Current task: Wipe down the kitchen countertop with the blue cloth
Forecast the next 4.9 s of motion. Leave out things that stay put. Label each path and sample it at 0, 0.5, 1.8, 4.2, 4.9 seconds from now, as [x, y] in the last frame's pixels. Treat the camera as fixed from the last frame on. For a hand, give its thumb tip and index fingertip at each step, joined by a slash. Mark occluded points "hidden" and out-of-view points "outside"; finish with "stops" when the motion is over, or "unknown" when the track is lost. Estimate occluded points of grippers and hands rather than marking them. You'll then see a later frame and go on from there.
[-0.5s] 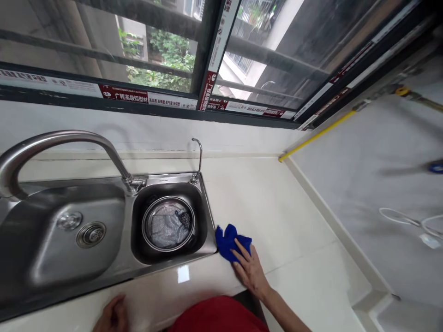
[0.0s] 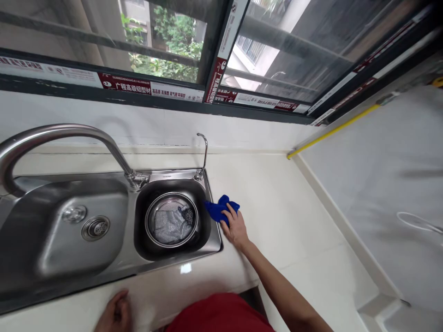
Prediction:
blue cloth: [222, 209] [224, 235] [312, 300] [328, 216] [284, 223]
left hand: [122, 302]/[123, 291] [154, 268]/[156, 261] [252, 214]/[244, 199] [248, 211]/[239, 197] [250, 211]/[242, 197]
right hand: [223, 221]/[221, 213] [228, 252]/[227, 241] [307, 322]/[311, 308] [317, 215]/[324, 211] [275, 229]/[281, 218]

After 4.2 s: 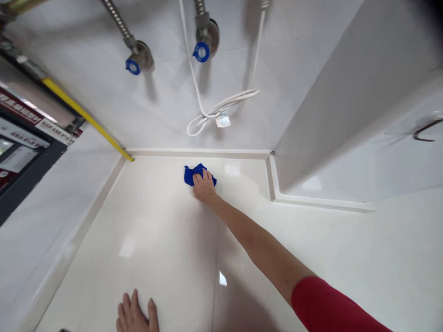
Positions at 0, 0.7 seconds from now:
blue cloth: [199, 175] [181, 248]
right hand: [194, 187]/[194, 175] [182, 270]/[175, 250]

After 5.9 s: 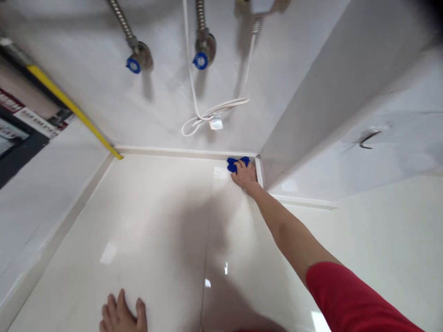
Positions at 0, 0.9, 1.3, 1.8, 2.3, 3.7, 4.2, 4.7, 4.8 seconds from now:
blue cloth: [238, 164] [172, 286] [178, 325] [191, 329] outside [163, 329] [191, 304] [199, 328] outside
right hand: [234, 174]/[235, 165] [172, 319]/[160, 295] outside/[173, 322] [201, 314]/[196, 305] [170, 307]/[170, 291] unknown

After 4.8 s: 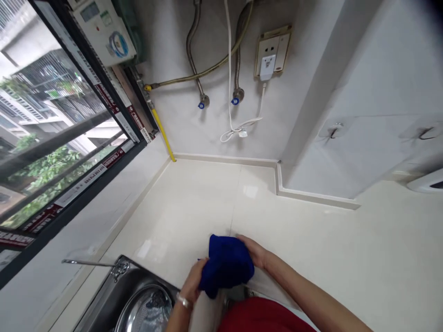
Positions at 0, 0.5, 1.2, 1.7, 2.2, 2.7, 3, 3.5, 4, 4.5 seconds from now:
blue cloth: [227, 264] [218, 255] [217, 217] [221, 239] [222, 247] [224, 243] [223, 242] [223, 236] [219, 223] [218, 223]
left hand: [205, 250]/[210, 254] [194, 236]/[190, 229] [196, 240]/[194, 238] [202, 266]/[201, 262] [195, 234]/[193, 226] [195, 224]/[193, 221] [212, 271]/[211, 258] [204, 265]/[208, 265] [217, 227]/[215, 216] [220, 231]/[216, 218]
right hand: [230, 232]/[229, 242] [243, 234]/[238, 233] [247, 224]/[245, 223] [252, 246]/[250, 244] [222, 235]/[220, 233] [241, 213]/[237, 211] [256, 261]/[247, 251] [257, 246]/[250, 248] [255, 221]/[252, 211] [223, 231]/[220, 217]

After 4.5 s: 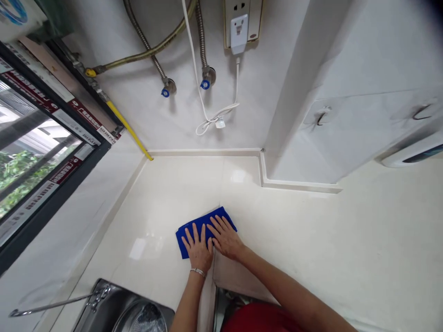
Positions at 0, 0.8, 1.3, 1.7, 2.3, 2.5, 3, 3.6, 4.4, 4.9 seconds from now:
blue cloth: [206, 231] [235, 177] [226, 163] [198, 170] [186, 209] [192, 227] [237, 246] [234, 198] [199, 166] [181, 164]
left hand: [208, 238]/[204, 224] [235, 183]/[234, 172] [227, 167]/[226, 159] [198, 175]/[196, 167] [186, 216]/[183, 206] [193, 235]/[189, 223] [242, 263]/[232, 241] [237, 205]/[233, 191] [199, 170]/[198, 162] [181, 166]/[181, 160]
right hand: [212, 238]/[207, 224] [238, 184]/[237, 174] [229, 169]/[229, 161] [200, 176]/[200, 168] [191, 216]/[186, 204] [200, 233]/[192, 221] [246, 255]/[235, 241] [240, 205]/[236, 192] [201, 171]/[201, 163] [182, 171]/[183, 163]

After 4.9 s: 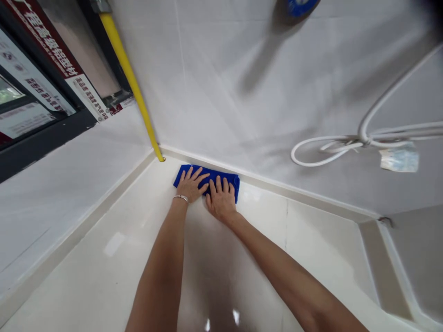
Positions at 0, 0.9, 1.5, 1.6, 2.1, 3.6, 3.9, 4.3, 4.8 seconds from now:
blue cloth: [207, 183] [141, 236] outside outside outside outside outside outside outside
left hand: [206, 185]/[208, 174] [140, 239]/[141, 222] outside outside outside outside outside outside outside
right hand: [207, 195]/[211, 181] [143, 276]/[145, 241] outside outside outside outside/[36, 331] outside outside outside

